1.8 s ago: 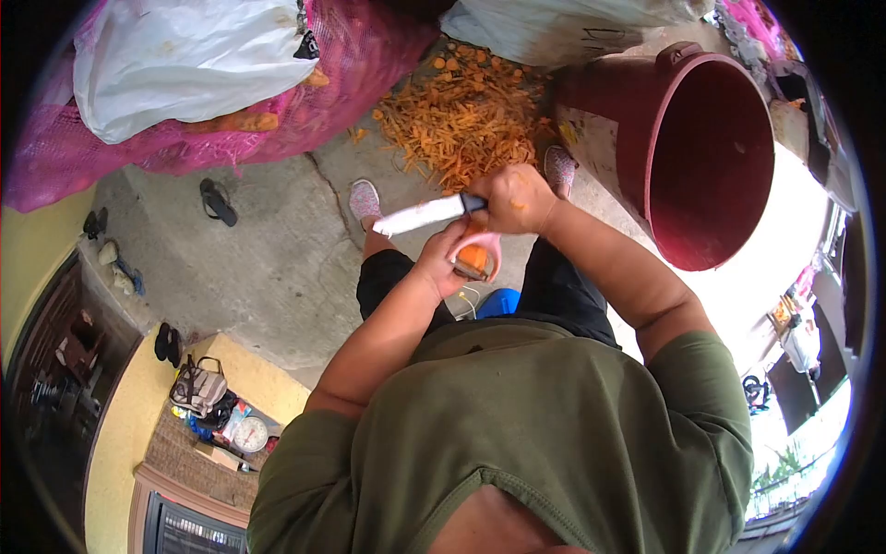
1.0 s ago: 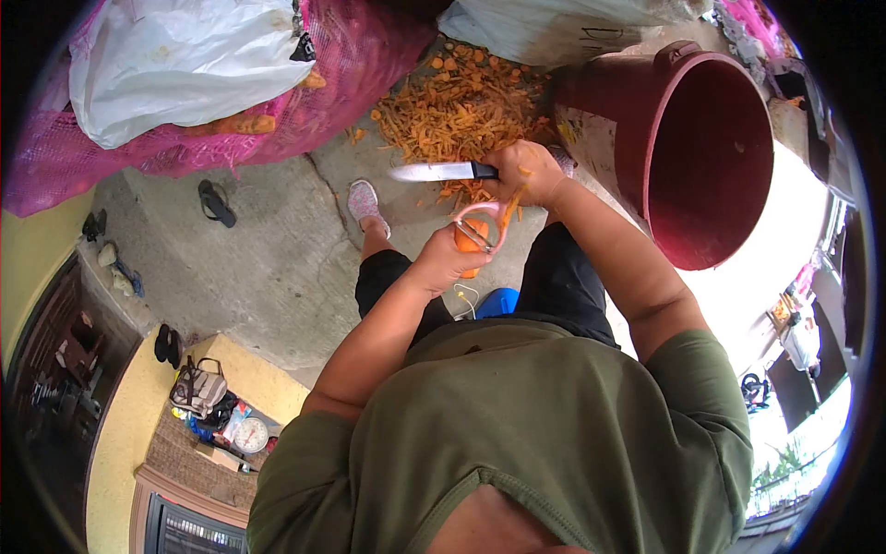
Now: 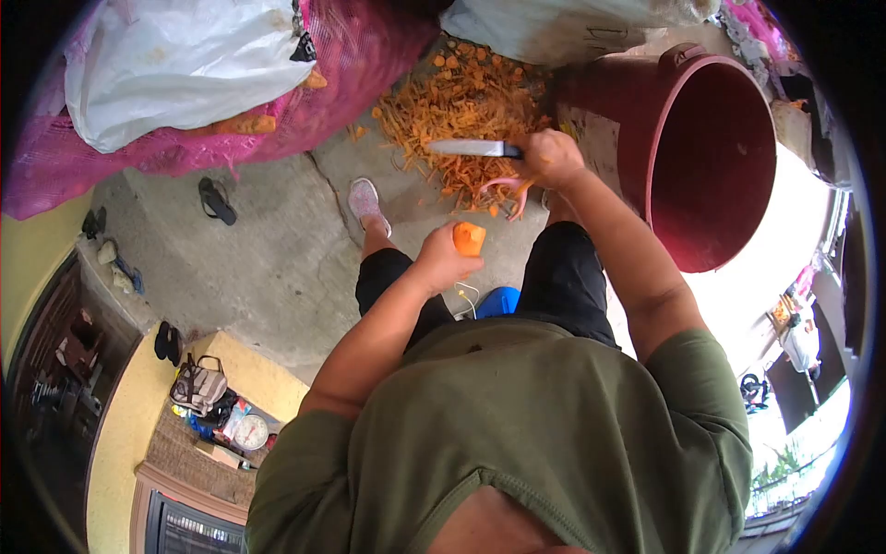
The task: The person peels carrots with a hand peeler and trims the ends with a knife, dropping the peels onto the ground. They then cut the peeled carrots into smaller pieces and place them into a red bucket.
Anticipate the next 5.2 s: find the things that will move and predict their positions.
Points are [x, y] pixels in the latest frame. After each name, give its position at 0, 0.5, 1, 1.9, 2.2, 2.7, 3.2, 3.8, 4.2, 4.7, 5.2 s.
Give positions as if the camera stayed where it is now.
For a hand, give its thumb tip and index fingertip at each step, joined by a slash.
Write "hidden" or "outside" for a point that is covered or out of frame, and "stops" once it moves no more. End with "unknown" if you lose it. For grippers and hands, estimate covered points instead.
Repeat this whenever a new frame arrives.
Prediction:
black-handled knife: [482, 148] [460, 154] [492, 144] [472, 213] [468, 220] [474, 193] [479, 168] [460, 219] [462, 219] [498, 191] [460, 214]
pink Y-shaped peeler: [516, 187] [496, 201] [512, 194] [513, 262] [510, 266] [551, 218] [495, 213] [500, 266] [498, 265] [528, 236] [502, 254]
short thick carrot: [468, 240] [467, 234] [470, 223] [461, 211] [461, 211] [454, 224] [471, 225] [457, 208] [459, 208] [452, 219] [457, 214]
left hand: [482, 257]/[472, 233] [482, 250]/[470, 221] [483, 242]/[472, 212] [488, 235]/[479, 208] [483, 228]/[472, 204] [480, 245]/[468, 224] [478, 246]/[462, 213] [472, 232]/[462, 211] [477, 235]/[466, 214] [472, 230]/[461, 213] [479, 235]/[464, 213]
right hand: [514, 161]/[517, 152] [496, 178]/[504, 166] [514, 172]/[527, 172] [491, 229]/[506, 249] [488, 233]/[505, 249] [537, 213]/[535, 203] [494, 187]/[484, 208] [486, 233]/[500, 242] [484, 233]/[497, 239] [520, 210]/[524, 213] [487, 224]/[499, 226]

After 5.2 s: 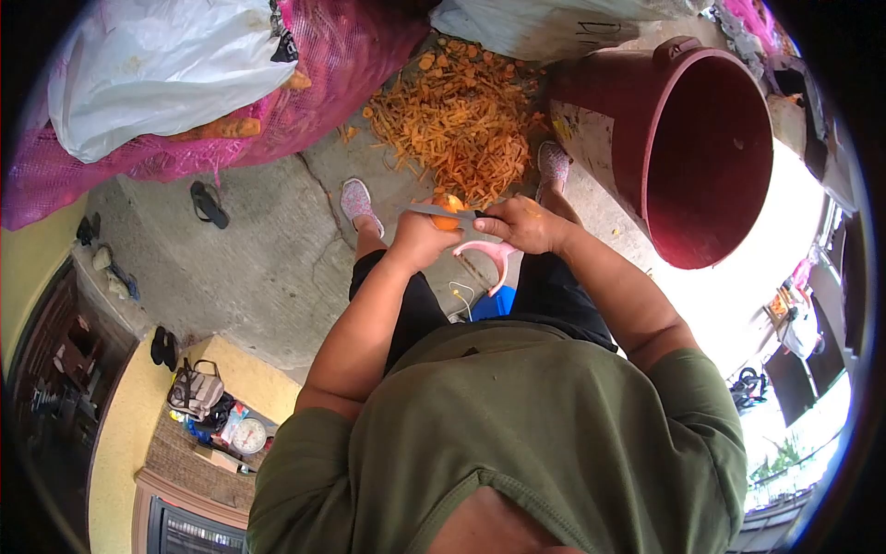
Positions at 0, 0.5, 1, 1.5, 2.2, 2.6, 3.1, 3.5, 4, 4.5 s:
black-handled knife: [450, 213] [447, 211] [450, 204] [465, 210] [484, 154] [487, 122] [502, 149] [493, 190] [491, 149] [477, 165]
pink Y-shaped peeler: [494, 253] [490, 257] [492, 255] [493, 249] [489, 182] [483, 146] [503, 173] [491, 212] [500, 180] [492, 192]
short thick carrot: [447, 213] [450, 218] [442, 208] [439, 223] [430, 189] [446, 162] [466, 184] [452, 211] [466, 186] [459, 167]
left hand: [470, 235]/[454, 213] [456, 233]/[444, 208] [461, 227]/[452, 198] [450, 241]/[455, 212] [417, 167]/[437, 174] [430, 142]/[448, 146] [453, 165]/[472, 169] [439, 191]/[455, 189] [475, 179]/[479, 166] [455, 151]/[468, 147]
right hand: [478, 223]/[491, 225] [474, 224]/[490, 237] [475, 223]/[493, 233] [485, 216]/[495, 222] [493, 172]/[493, 181] [490, 139]/[488, 143] [507, 171]/[496, 175] [490, 233]/[489, 222] [490, 193]/[489, 175] [488, 203]/[481, 179]

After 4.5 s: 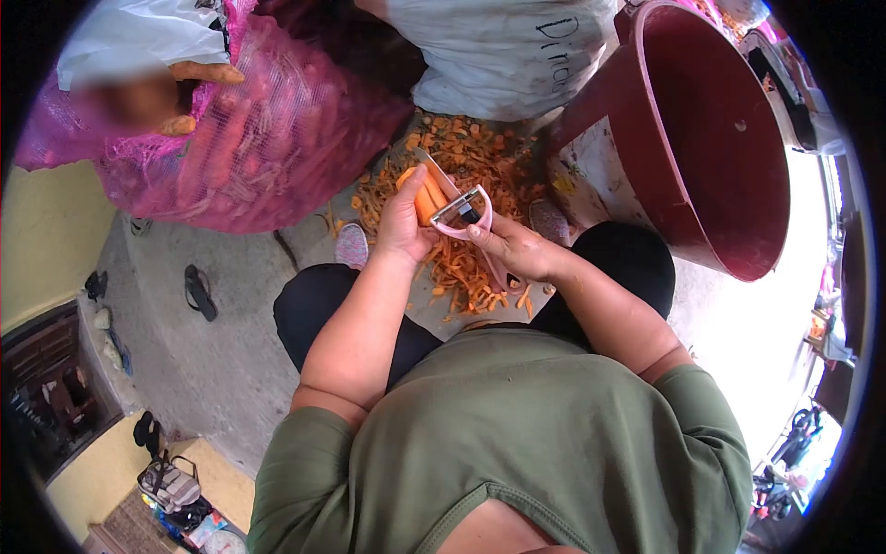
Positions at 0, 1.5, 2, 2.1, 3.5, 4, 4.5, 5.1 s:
black-handled knife: [447, 186] [441, 184] [439, 189] [440, 189] [453, 186] [462, 167] [455, 159] [483, 139]
pink Y-shaped peeler: [473, 224] [464, 230] [463, 235] [462, 236] [470, 209] [478, 205] [476, 204] [500, 174]
short thick carrot: [425, 195] [425, 192] [427, 204] [428, 202] [423, 193] [412, 190] [415, 179] [432, 196]
left hand: [414, 166]/[436, 171] [395, 161]/[433, 168] [411, 172]/[428, 175] [416, 171]/[432, 176] [403, 164]/[421, 166] [372, 160]/[422, 165] [384, 162]/[408, 168] [448, 217]/[443, 181]
right hand: [468, 233]/[460, 215] [465, 245]/[479, 230] [463, 250]/[475, 235] [465, 249]/[478, 235] [484, 219]/[498, 212] [477, 219]/[490, 209] [471, 219]/[485, 205] [494, 203]/[500, 181]

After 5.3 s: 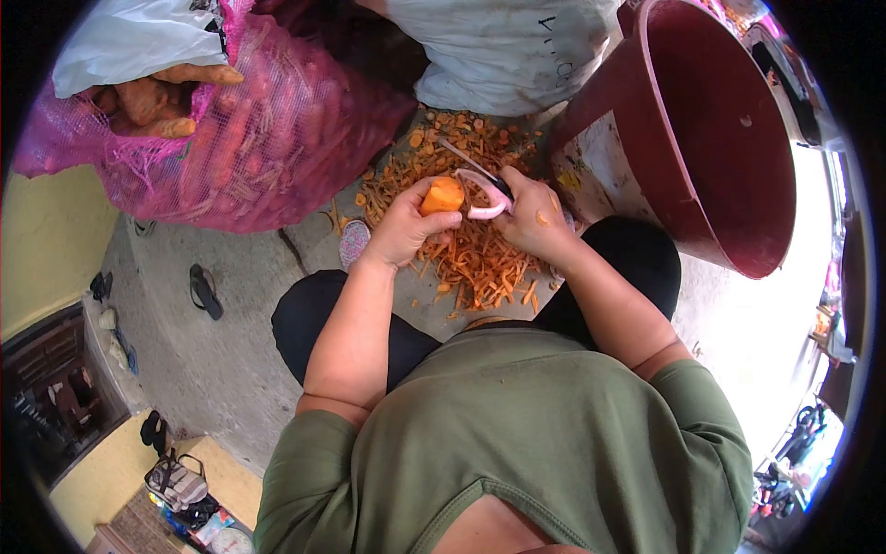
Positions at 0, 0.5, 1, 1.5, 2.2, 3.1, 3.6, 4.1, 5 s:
black-handled knife: [473, 165] [472, 164] [445, 194] [492, 154] hidden [508, 107] [488, 158] [516, 142] [481, 122]
pink Y-shaped peeler: [491, 201] [500, 196] [478, 222] [493, 183] [511, 188] [510, 149] [489, 194] [447, 199] [465, 201]
short thick carrot: [442, 197] [428, 222] [436, 231] [431, 224] [521, 174] hidden hidden hidden hidden
left hand: [459, 222]/[456, 190] [447, 256]/[452, 229] [451, 255]/[446, 228] [450, 244]/[440, 223] [541, 203]/[537, 175] [460, 369]/[456, 363] [487, 194]/[506, 198] [425, 200]/[431, 189] [216, 95]/[205, 81]
right hand: [498, 212]/[506, 191] [510, 195]/[523, 182] [483, 204]/[493, 193] [495, 206]/[498, 193] [519, 200]/[526, 188] [486, 154]/[494, 160] [497, 212]/[514, 192] [506, 187]/[513, 195] [470, 159]/[495, 188]

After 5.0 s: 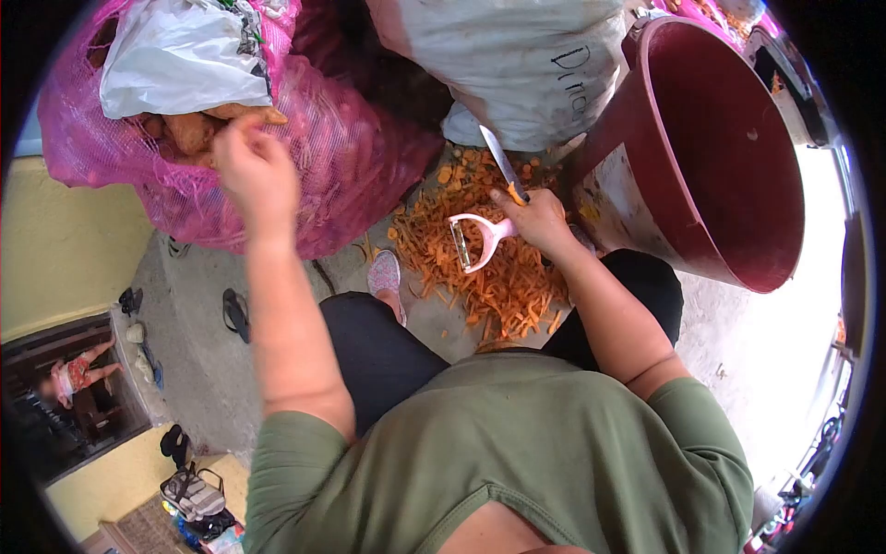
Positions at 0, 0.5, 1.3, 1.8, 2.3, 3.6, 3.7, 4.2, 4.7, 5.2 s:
black-handled knife: [503, 162] [522, 152] [513, 144] [539, 132] [498, 150] [540, 134] [508, 141] [474, 173] [513, 157] [454, 217]
pink Y-shaped peeler: [490, 235] [503, 233] [517, 216] [528, 198] [501, 225] [529, 195] [510, 214] [492, 246] [512, 219] [475, 286]
long tapered carrot: [246, 112] [235, 120] [462, 269] [463, 273] [458, 277] [457, 284] [456, 284] [460, 289] [468, 283] [465, 283]
left hand: [265, 136]/[255, 122] [229, 125]/[215, 91] [448, 247]/[470, 260] [450, 255]/[469, 267] [446, 254]/[468, 263] [446, 262]/[466, 270] [446, 260]/[466, 270] [451, 258]/[473, 271] [461, 256]/[481, 268] [460, 249]/[480, 255]
right hand: [493, 197]/[517, 223] [508, 189]/[531, 218] [523, 180]/[543, 184] [537, 163]/[557, 176] [507, 185]/[529, 191] [536, 168]/[554, 175] [519, 180]/[540, 182] [494, 210]/[513, 207] [522, 191]/[537, 187] [473, 240]/[487, 233]

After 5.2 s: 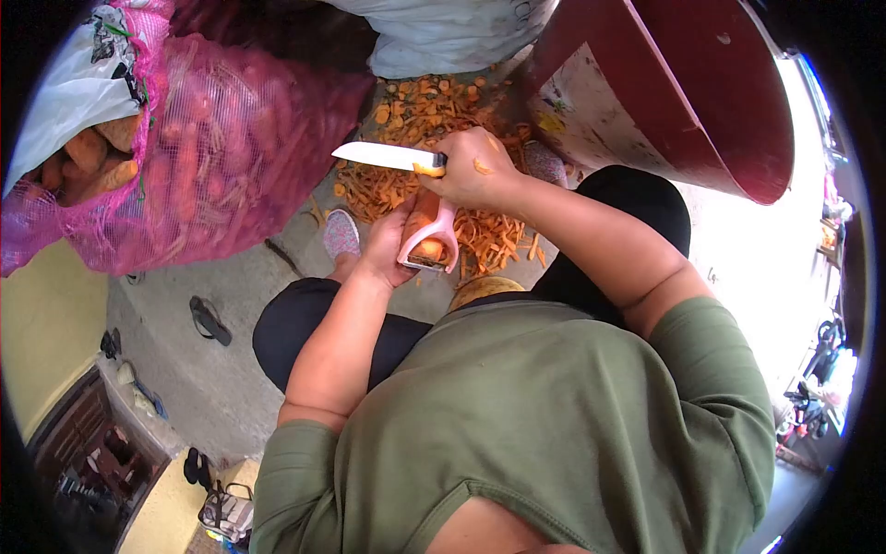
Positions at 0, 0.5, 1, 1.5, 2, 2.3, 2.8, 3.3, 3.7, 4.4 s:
black-handled knife: [395, 157] [402, 136] [414, 114] [467, 53] [423, 77] [447, 71] [458, 58] [469, 46] [440, 80] [388, 152]
pink Y-shaped peeler: [438, 233] [448, 212] [454, 192] [472, 130] [448, 164] [463, 147] [486, 114] [471, 122] [479, 114] [438, 231]
right hand: [424, 179]/[439, 167] [434, 161]/[450, 152] [449, 146]/[463, 138] [475, 95]/[500, 101] [452, 122]/[474, 110] [468, 106]/[484, 101] [479, 87]/[502, 91] [479, 86]/[500, 90] [480, 87]/[497, 86] [427, 177]/[440, 166]

